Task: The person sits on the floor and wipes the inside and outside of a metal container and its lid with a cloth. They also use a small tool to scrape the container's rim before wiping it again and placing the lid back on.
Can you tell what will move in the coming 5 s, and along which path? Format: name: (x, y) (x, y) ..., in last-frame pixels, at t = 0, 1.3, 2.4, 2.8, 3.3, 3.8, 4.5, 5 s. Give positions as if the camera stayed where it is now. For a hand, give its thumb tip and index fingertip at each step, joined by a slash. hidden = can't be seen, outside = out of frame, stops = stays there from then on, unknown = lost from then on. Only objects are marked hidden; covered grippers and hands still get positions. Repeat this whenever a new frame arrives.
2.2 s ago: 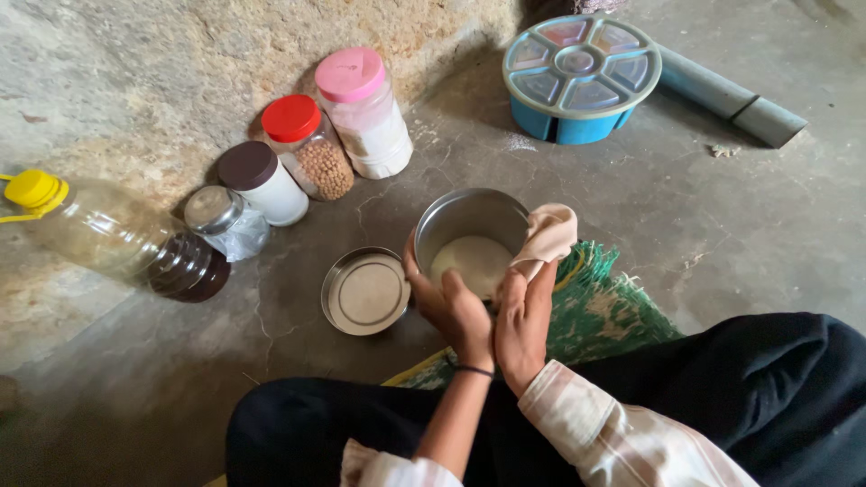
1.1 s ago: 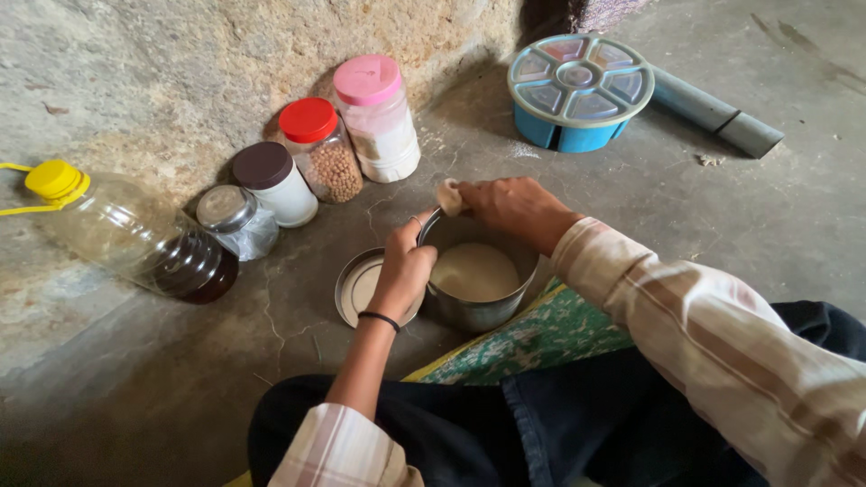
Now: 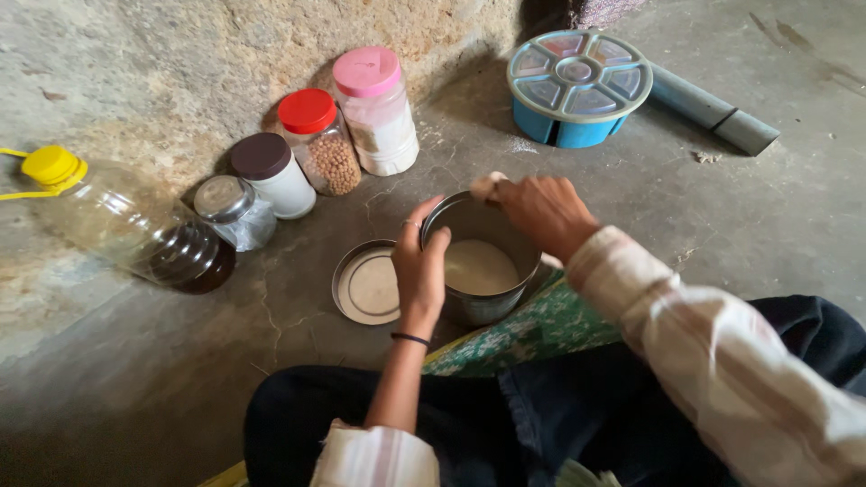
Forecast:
beige cloth: (489, 185) (522, 195) (529, 206) (494, 199) (483, 194) (517, 205) (504, 199) (528, 190)
left hand: (444, 231)/(437, 200) (437, 240)/(432, 204) (433, 249)/(429, 201) (447, 239)/(452, 204) (429, 239)/(436, 205) (432, 239)/(434, 206) (430, 229)/(435, 202) (441, 214)/(433, 194)
right hand: (509, 196)/(509, 192) (532, 214)/(528, 218) (527, 218)/(542, 232) (498, 213)/(511, 206) (490, 208)/(502, 198) (518, 222)/(517, 217) (503, 211)/(516, 216) (534, 226)/(533, 205)

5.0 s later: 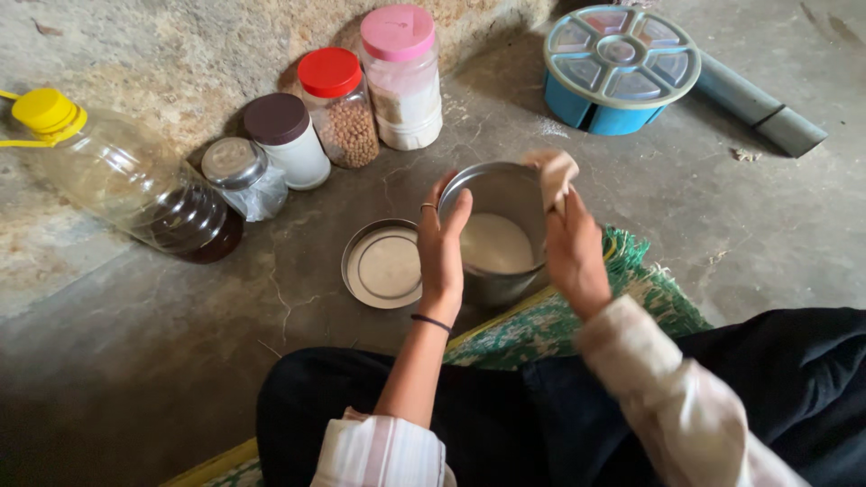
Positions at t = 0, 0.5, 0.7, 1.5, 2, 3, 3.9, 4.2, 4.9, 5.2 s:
steel container: (498, 230) (517, 198) (519, 194) (505, 188) (502, 184) (473, 214) (495, 196) (503, 187) (487, 201) (482, 202)
beige cloth: (553, 174) (581, 177) (590, 204) (573, 212) (540, 235) (553, 226) (537, 256) (554, 219) (557, 220) (524, 258)
left hand: (464, 192)/(454, 170) (533, 235)/(457, 164) (536, 232)/(461, 161) (480, 201)/(447, 164) (477, 212)/(446, 166) (425, 202)/(430, 163) (449, 203)/(437, 166) (469, 201)/(447, 172) (461, 152)/(461, 147) (432, 174)/(427, 158)
right hand: (556, 213)/(555, 190) (590, 207)/(564, 194) (563, 243)/(561, 230) (564, 206)/(565, 217) (519, 242)/(540, 216) (554, 218)/(553, 213) (557, 237)/(563, 219) (556, 224)/(564, 204) (561, 222)/(568, 199) (535, 236)/(530, 220)

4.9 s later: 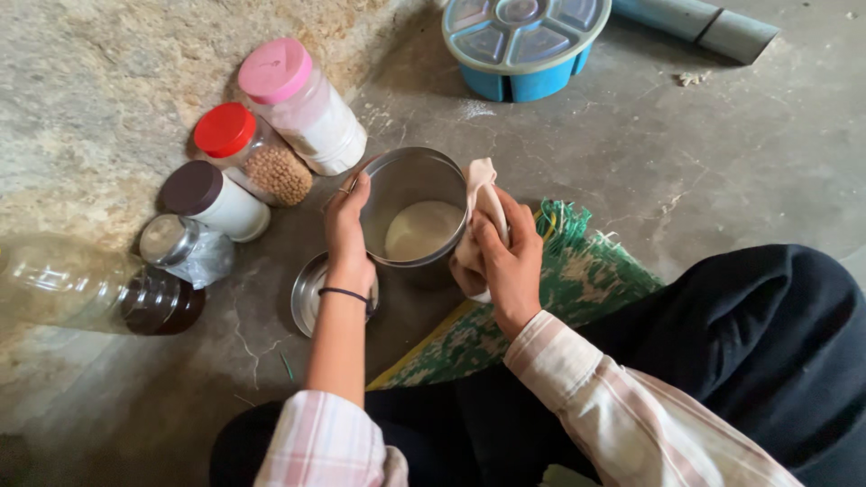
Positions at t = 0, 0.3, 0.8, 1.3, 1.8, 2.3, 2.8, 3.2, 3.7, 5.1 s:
steel container: (414, 212) (403, 217) (406, 228) (386, 244) (380, 251) (393, 221) (392, 222) (392, 222) (410, 202) (377, 219)
beige cloth: (478, 216) (471, 257) (464, 252) (444, 229) (453, 287) (457, 277) (442, 293) (435, 301) (451, 267) (446, 285)
left hand: (364, 177)/(376, 166) (337, 208)/(338, 190) (343, 185)/(344, 210) (313, 233)/(330, 211) (313, 254)/(323, 221) (403, 268)/(326, 216) (402, 269)/(331, 215) (404, 269)/(328, 218) (364, 257)/(363, 233) (391, 260)/(353, 265)
right hand: (479, 219)/(487, 191) (474, 232)/(471, 216) (468, 232)/(468, 210) (461, 241)/(460, 210) (459, 260)/(453, 236) (461, 251)/(460, 231) (445, 271)/(470, 244) (442, 276)/(469, 254) (466, 248)/(492, 225) (443, 281)/(469, 250)

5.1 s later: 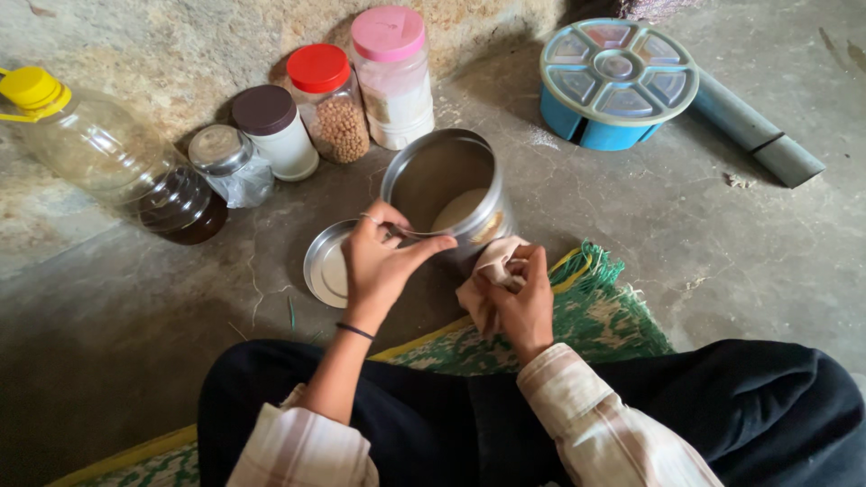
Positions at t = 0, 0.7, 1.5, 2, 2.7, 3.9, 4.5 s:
steel container: (447, 196) (436, 205) (401, 202) (404, 203) (409, 227) (424, 228) (423, 230)
beige cloth: (491, 277) (497, 245) (569, 261) stops
small metal scraping tool: (739, 181) (739, 181) hidden hidden (465, 238) (476, 217) (464, 223)
left hand: (446, 238)/(407, 230) (450, 243)/(456, 220) (391, 210)/(372, 205) (383, 202)/(366, 198) (401, 215)/(388, 227) (441, 218)/(423, 232) (440, 218)/(424, 234)
right hand: (478, 275)/(510, 255) (488, 273)/(504, 216) (708, 188)/(708, 172) (687, 187)/(683, 179) (477, 255)/(465, 238) (473, 243)/(481, 231) (464, 245)/(472, 234)

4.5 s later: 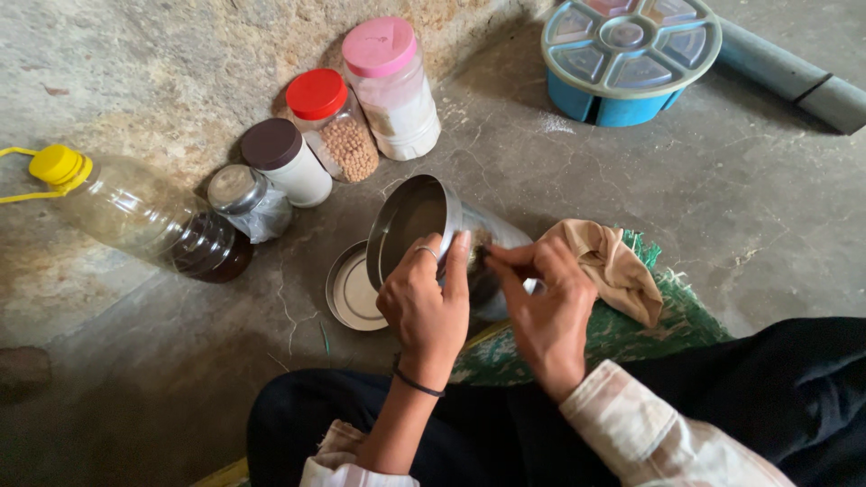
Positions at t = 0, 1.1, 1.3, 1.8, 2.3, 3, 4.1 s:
small metal scraping tool: (483, 252) (495, 242) (492, 245) (481, 251) (492, 254) (516, 246) (499, 246)
left hand: (461, 235)/(447, 252) (471, 230)/(457, 244) (466, 230)/(452, 245) (459, 227)/(446, 248) (470, 230)/(457, 248) (485, 235)/(469, 255) (472, 232)/(457, 254)
right hand: (491, 259)/(498, 247) (504, 248)/(514, 240) (501, 258)/(506, 245) (497, 263)/(500, 246) (499, 263)/(506, 249) (511, 258)/(518, 234) (511, 254)/(515, 242)

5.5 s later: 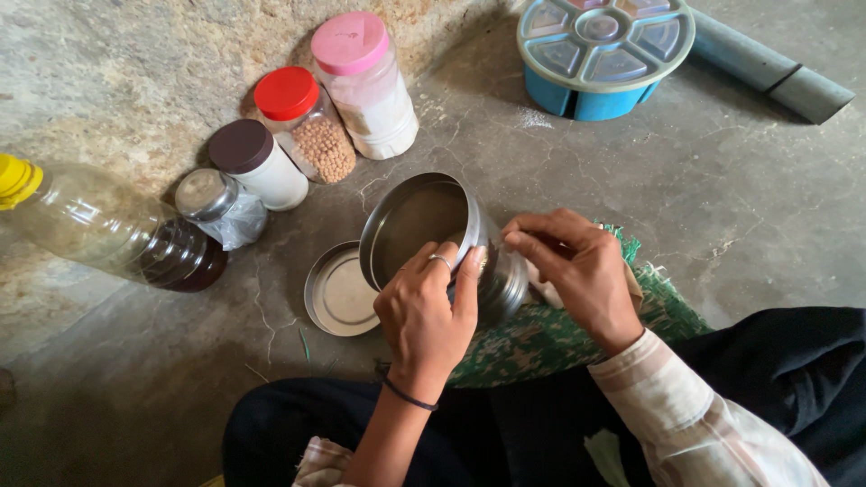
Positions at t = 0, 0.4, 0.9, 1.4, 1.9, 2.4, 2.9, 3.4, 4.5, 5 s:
small metal scraping tool: (502, 241) (500, 238) (504, 241) (508, 235) (499, 243) (495, 246) (494, 243) (490, 246) (489, 254) (478, 254)
left hand: (477, 247)/(459, 258) (476, 246)/(457, 259) (470, 243)/(453, 266) (481, 249)/(462, 258) (475, 243)/(456, 253) (476, 241)/(462, 262) (473, 241)/(459, 260) (474, 239)/(460, 258) (459, 234)/(442, 239) (463, 231)/(443, 229)
right hand: (516, 242)/(513, 229) (514, 243)/(512, 229) (508, 248)/(511, 229) (502, 245)/(511, 229) (503, 253)/(513, 240) (502, 254)/(516, 244) (501, 257)/(509, 246) (499, 252)/(512, 242) (491, 262)/(502, 254) (488, 263)/(496, 249)

